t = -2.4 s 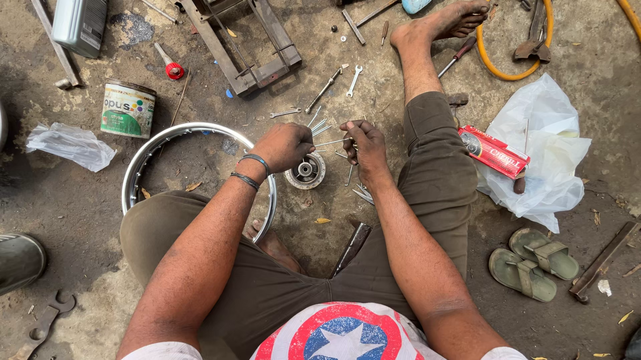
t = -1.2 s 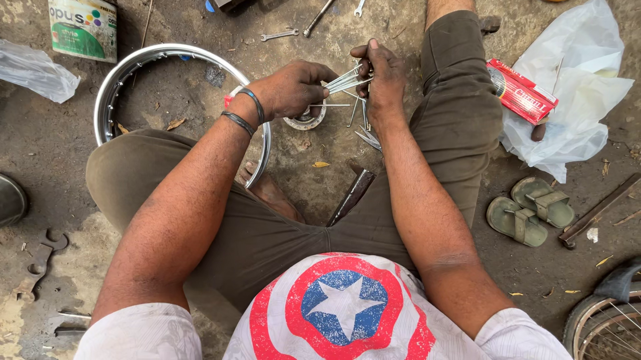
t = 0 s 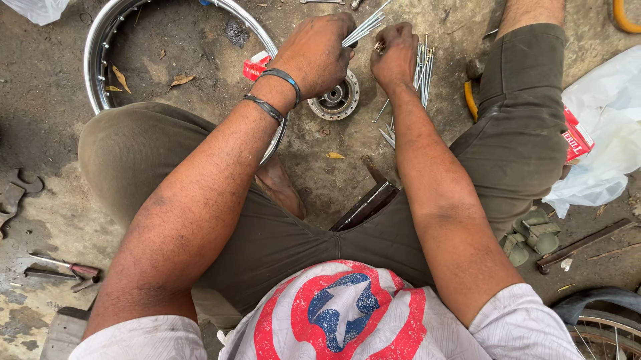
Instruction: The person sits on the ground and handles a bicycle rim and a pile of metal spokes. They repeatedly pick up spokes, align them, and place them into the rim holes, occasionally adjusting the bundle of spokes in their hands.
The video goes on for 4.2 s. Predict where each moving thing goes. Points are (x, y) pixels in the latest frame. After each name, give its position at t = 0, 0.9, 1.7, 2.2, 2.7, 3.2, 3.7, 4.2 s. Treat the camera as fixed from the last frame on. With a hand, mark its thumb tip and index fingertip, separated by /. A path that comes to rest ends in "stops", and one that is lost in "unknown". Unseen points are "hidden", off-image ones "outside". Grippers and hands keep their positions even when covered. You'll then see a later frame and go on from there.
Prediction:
silver wheel hub: (334, 96) (334, 96) (334, 96) (334, 96) (337, 72) (334, 68) (289, 90) (247, 112)
small bundle of metal spokes: (359, 32) hidden (366, 36) outside outside outside outside outside
left hand: (348, 51)/(349, 38) (305, 29)/(303, 40) (327, 55)/(341, 47) (290, 15)/outside outside outside outside outside
right hand: (384, 53)/(383, 44) outside/(532, 358) outside (418, 145)/(432, 93) (335, 103)/(346, 26) (321, 101)/(344, 29) (247, 145)/(238, 97) (371, 24)/(341, 28)

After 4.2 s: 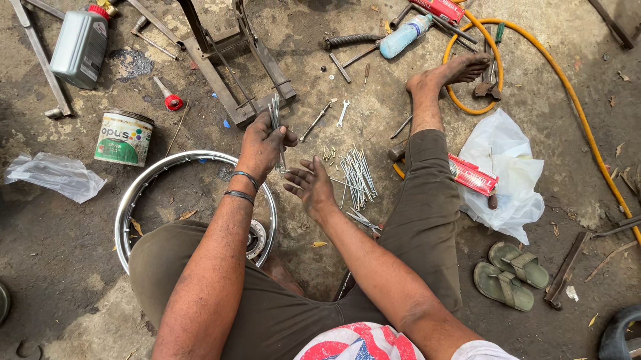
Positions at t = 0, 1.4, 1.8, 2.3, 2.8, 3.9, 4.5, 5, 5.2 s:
small bundle of metal spokes: (277, 132) (305, 177) (311, 181) (331, 213) stops
bundle of metal spokes with brass nipples: (358, 177) (358, 177) (357, 168) (376, 165) (381, 163) (288, 176) (301, 184) (309, 180) (314, 177)
left hand: (285, 129)/(287, 129) (297, 196)/(295, 193) (306, 196)/(301, 195) (305, 190)/(297, 188) (310, 190)/(305, 187) (299, 166)/(298, 172) (313, 172)/(313, 175) (324, 167)/(328, 168) (335, 171)/(338, 169)
right hand: (312, 158)/(296, 163) (342, 187)/(366, 164) (354, 181)/(369, 169) (371, 171)/(378, 173) (374, 169)/(381, 168) (353, 174)/(353, 169) (353, 162)/(356, 152) (334, 143)/(337, 145) (335, 156)/(338, 156)

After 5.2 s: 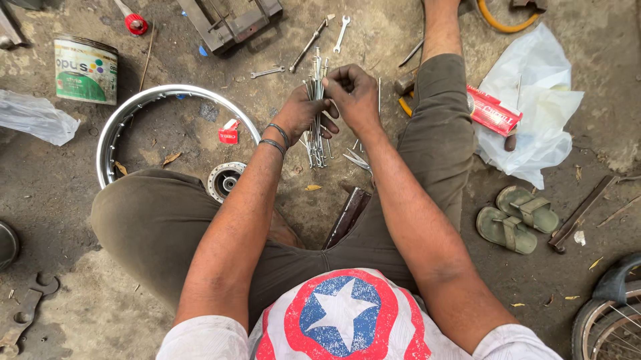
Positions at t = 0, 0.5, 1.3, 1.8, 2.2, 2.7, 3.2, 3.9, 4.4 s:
bundle of metal spokes with brass nipples: (317, 103) (303, 135) (309, 116) (296, 123) (314, 131) (309, 129) (311, 131) (312, 135) (299, 134)
left hand: (330, 100)/(334, 97) (318, 135)/(320, 139) (323, 129)/(319, 131) (293, 102)/(313, 121) (329, 142)/(324, 142) (323, 139)/(322, 140) (321, 142)/(323, 141) (320, 146)/(324, 143) (318, 135)/(316, 134)
right hand: (330, 80)/(335, 80) (324, 103)/(322, 97) (417, 85)/(417, 82) (289, 203)/(287, 189) (341, 109)/(344, 110) (413, 90)/(406, 88) (334, 119)/(335, 112) (403, 77)/(401, 82) (302, 163)/(308, 161)

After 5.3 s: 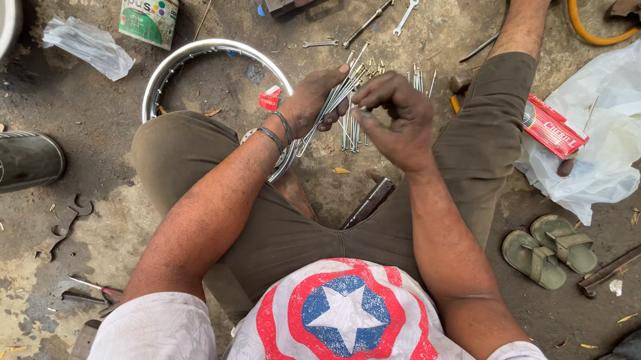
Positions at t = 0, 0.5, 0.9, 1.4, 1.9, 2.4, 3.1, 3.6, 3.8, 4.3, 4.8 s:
bundle of metal spokes with brass nipples: (333, 100) (347, 102) (346, 103) (338, 88) (337, 112) (317, 79) (338, 74) (340, 72) (337, 68) (338, 69) (337, 74)
left hand: (347, 79)/(342, 94) (348, 114)/(347, 107) (346, 112)/(344, 108) (347, 93)/(345, 105) (356, 107)/(353, 116) (332, 62)/(333, 61) (348, 85)/(348, 85) (348, 85)/(346, 87) (347, 87)/(344, 89) (345, 88)/(342, 89) (344, 90)/(339, 94)
right hand: (359, 107)/(370, 104) (355, 102)/(361, 92) (407, 59)/(408, 63) (432, 60)/(438, 63) (421, 48)/(416, 45) (350, 97)/(349, 88) (364, 82)/(370, 84) (368, 67)/(373, 65) (363, 80)/(367, 58) (365, 79)/(363, 70) (362, 81)/(360, 73)

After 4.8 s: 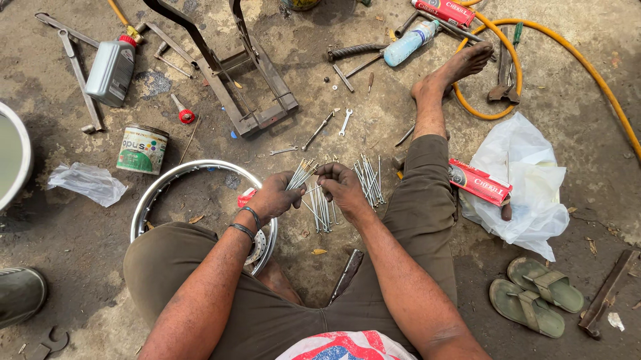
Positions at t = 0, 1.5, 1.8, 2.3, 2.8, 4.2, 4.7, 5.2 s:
bundle of metal spokes with brass nipples: (298, 178) (301, 180) (299, 177) (299, 177) (300, 179) hidden (323, 161) (281, 182)
right hand: (318, 180)/(316, 175) (321, 173)/(325, 176) (319, 178)/(321, 171) (318, 181)/(317, 174) (318, 183)/(316, 178) (435, 64)/(437, 67) (357, 135)/(361, 129) (300, 183)/(299, 183)

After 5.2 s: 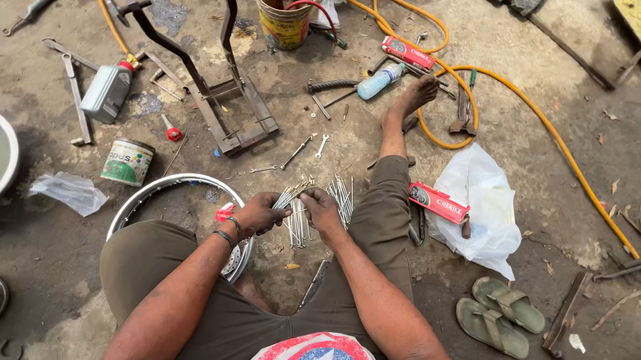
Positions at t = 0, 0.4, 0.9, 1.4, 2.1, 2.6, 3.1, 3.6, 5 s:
right hand: (303, 198)/(302, 200) (303, 195)/(302, 190) (303, 198)/(301, 193) (304, 200)/(302, 197) (308, 194)/(310, 194) (308, 190)/(310, 193) (308, 194)/(307, 187) stops

